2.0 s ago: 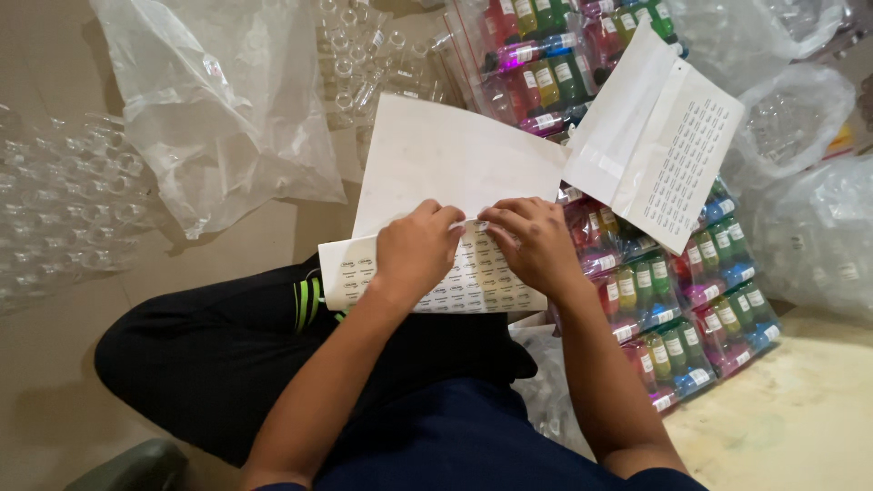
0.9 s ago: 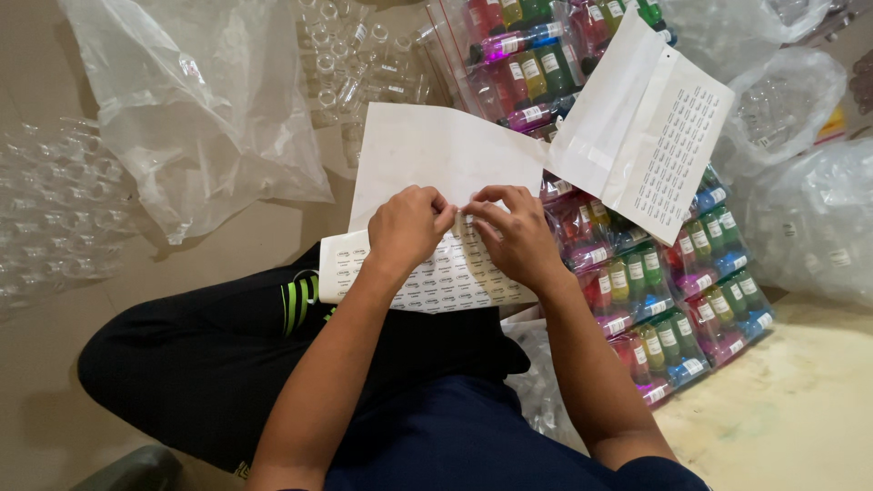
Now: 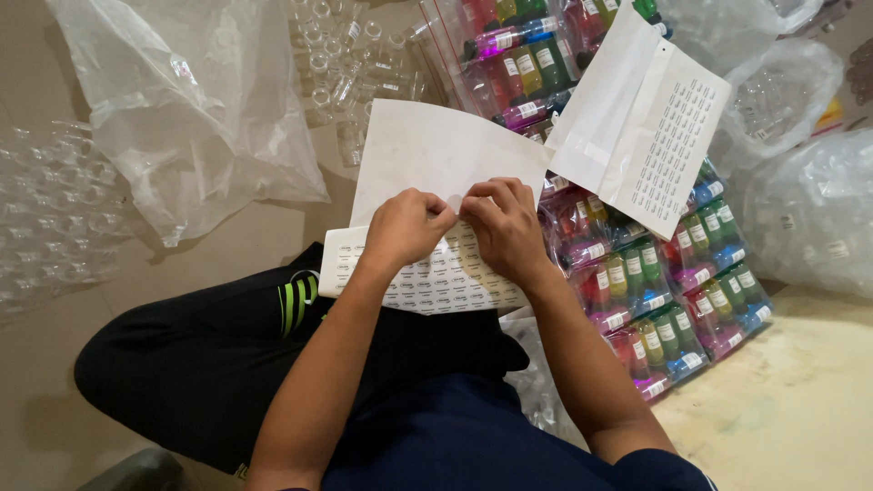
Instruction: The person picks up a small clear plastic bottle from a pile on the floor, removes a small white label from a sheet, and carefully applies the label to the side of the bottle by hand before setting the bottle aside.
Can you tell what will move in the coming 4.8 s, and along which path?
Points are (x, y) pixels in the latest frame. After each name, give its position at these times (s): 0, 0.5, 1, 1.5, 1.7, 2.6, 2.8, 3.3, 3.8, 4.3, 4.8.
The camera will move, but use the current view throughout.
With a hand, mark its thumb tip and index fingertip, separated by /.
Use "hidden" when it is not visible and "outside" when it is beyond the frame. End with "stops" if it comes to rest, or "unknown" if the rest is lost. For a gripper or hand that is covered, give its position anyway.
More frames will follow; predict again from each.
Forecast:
small clear plastic bottle: hidden hidden hidden hidden hidden hidden hidden (399, 216) (405, 216) (410, 203) (412, 204)
small white label: hidden hidden hidden hidden hidden (458, 217) (477, 216) (500, 209) (463, 217) (446, 219) (433, 218)
left hand: (457, 220)/(450, 229) (455, 224)/(450, 230) (458, 223)/(457, 223) (460, 227)/(454, 228) (460, 228)/(454, 228) (457, 224)/(454, 224) (453, 217)/(450, 223) (397, 236)/(385, 186) (399, 241)/(390, 178) (413, 235)/(396, 173) (418, 241)/(397, 179)
right hand: (468, 216)/(464, 221) (474, 219)/(473, 221) (468, 222)/(467, 219) (464, 221)/(462, 226) (462, 221)/(462, 226) (468, 219)/(464, 223) (482, 219)/(478, 225) (517, 207)/(520, 203) (470, 224)/(473, 201) (457, 223)/(453, 212) (440, 229)/(458, 200)

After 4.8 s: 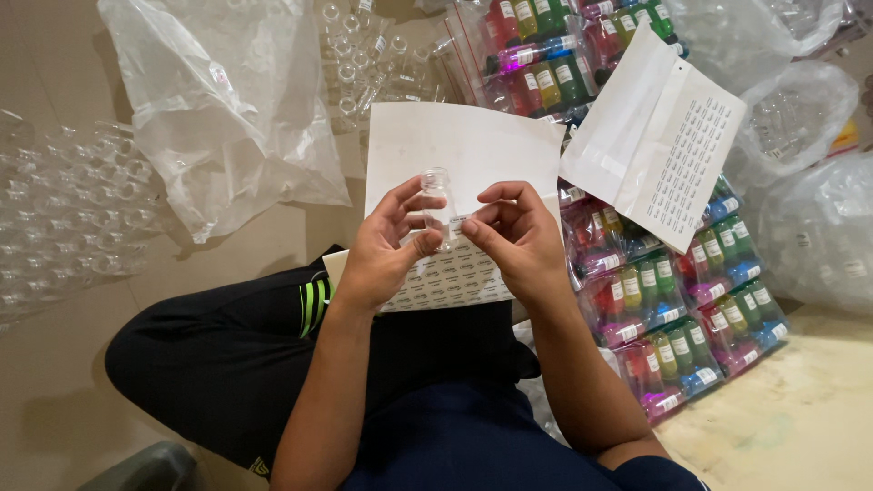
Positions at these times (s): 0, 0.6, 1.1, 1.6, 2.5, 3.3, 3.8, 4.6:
folded white label sheet: (458, 205) (458, 205) (458, 205) (458, 205) (457, 228) (466, 262) (466, 261) (473, 243)
small clear plastic bottle: (438, 209) (445, 210) (444, 210) (447, 211) (370, 196) (375, 75) hidden hidden
small white label: (458, 222) (455, 224) (455, 224) (456, 225) (378, 206) hidden hidden hidden
left hand: (444, 244)/(424, 185) (445, 245)/(430, 189) (445, 245)/(432, 190) (447, 246)/(434, 194) (378, 215)/(373, 190) (387, 92)/(384, 60) (393, 105)/(387, 80) (448, 246)/(441, 216)
right hand: (466, 234)/(483, 206) (461, 234)/(489, 213) (461, 234)/(491, 217) (460, 235)/(491, 223) (442, 283)/(447, 248) (444, 323)/(444, 280) (444, 316)/(445, 281) (447, 288)/(453, 260)

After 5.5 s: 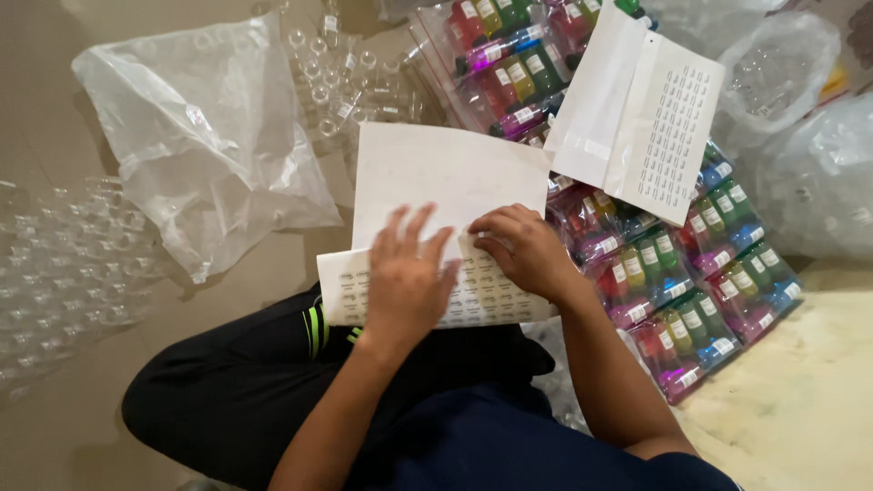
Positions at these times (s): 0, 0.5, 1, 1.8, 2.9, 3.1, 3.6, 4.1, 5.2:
left hand: (456, 269)/(450, 241) (457, 278)/(467, 244) (457, 278)/(469, 242) (457, 280)/(467, 243) (464, 276)/(466, 248) (475, 253)/(466, 248) (470, 246)/(461, 260) (476, 272)/(469, 270) (474, 259)/(469, 261)
right hand: (479, 251)/(473, 242) (493, 254)/(486, 239) (492, 252)/(482, 238) (491, 250)/(481, 237) (493, 251)/(486, 243) (494, 249)/(487, 242) (496, 252)/(490, 244) (499, 267)/(501, 252) (507, 255)/(507, 244)

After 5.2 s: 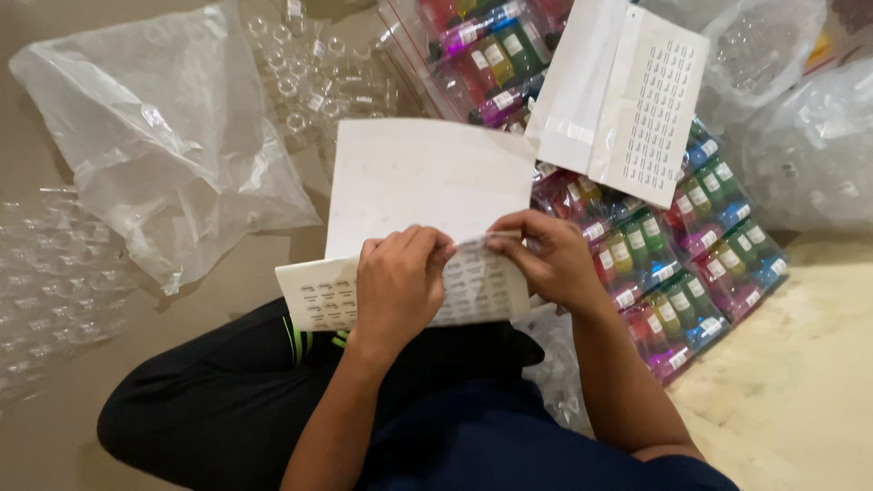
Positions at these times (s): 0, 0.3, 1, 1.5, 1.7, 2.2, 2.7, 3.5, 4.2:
small white label: hidden hidden hidden hidden (462, 242) (478, 230) (291, 86) (314, 106) (306, 116)
left hand: (456, 257)/(451, 260) (461, 258)/(451, 261) (461, 252)/(453, 262) (460, 247)/(454, 253) (458, 247)/(453, 251) (451, 249)/(450, 222) (397, 273)/(386, 252) (205, 123)/(154, 99) (222, 151)/(192, 160)
right hand: (490, 251)/(489, 240) (492, 250)/(492, 245) (495, 244)/(495, 236) (485, 243)/(484, 227) (473, 244)/(475, 237) (485, 238)/(490, 236) (301, 92)/(312, 90) (324, 114)/(331, 111) (316, 117)/(322, 114)

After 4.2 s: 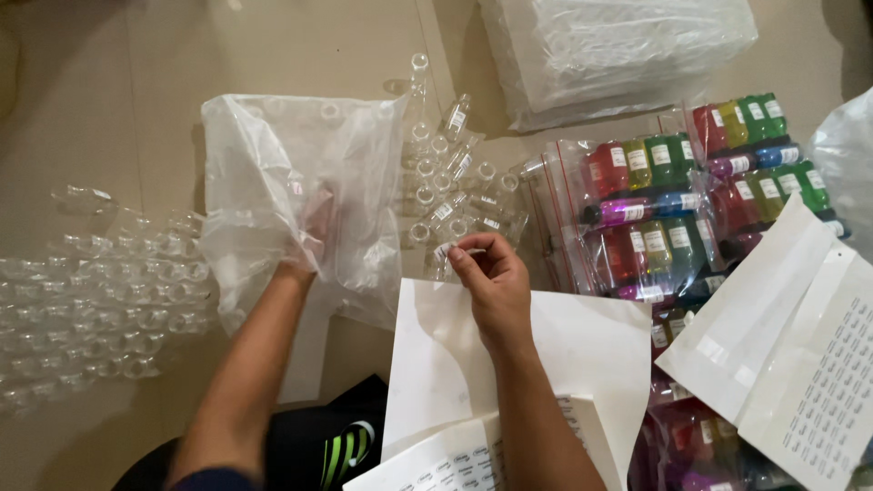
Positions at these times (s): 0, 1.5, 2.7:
small white label: (445, 251) (393, 288) (387, 288)
left hand: (344, 232)/(314, 226) (375, 296)/(365, 275) (382, 302)/(380, 281)
right hand: (455, 257)/(460, 252) (406, 288)/(405, 282) (392, 294)/(415, 279)

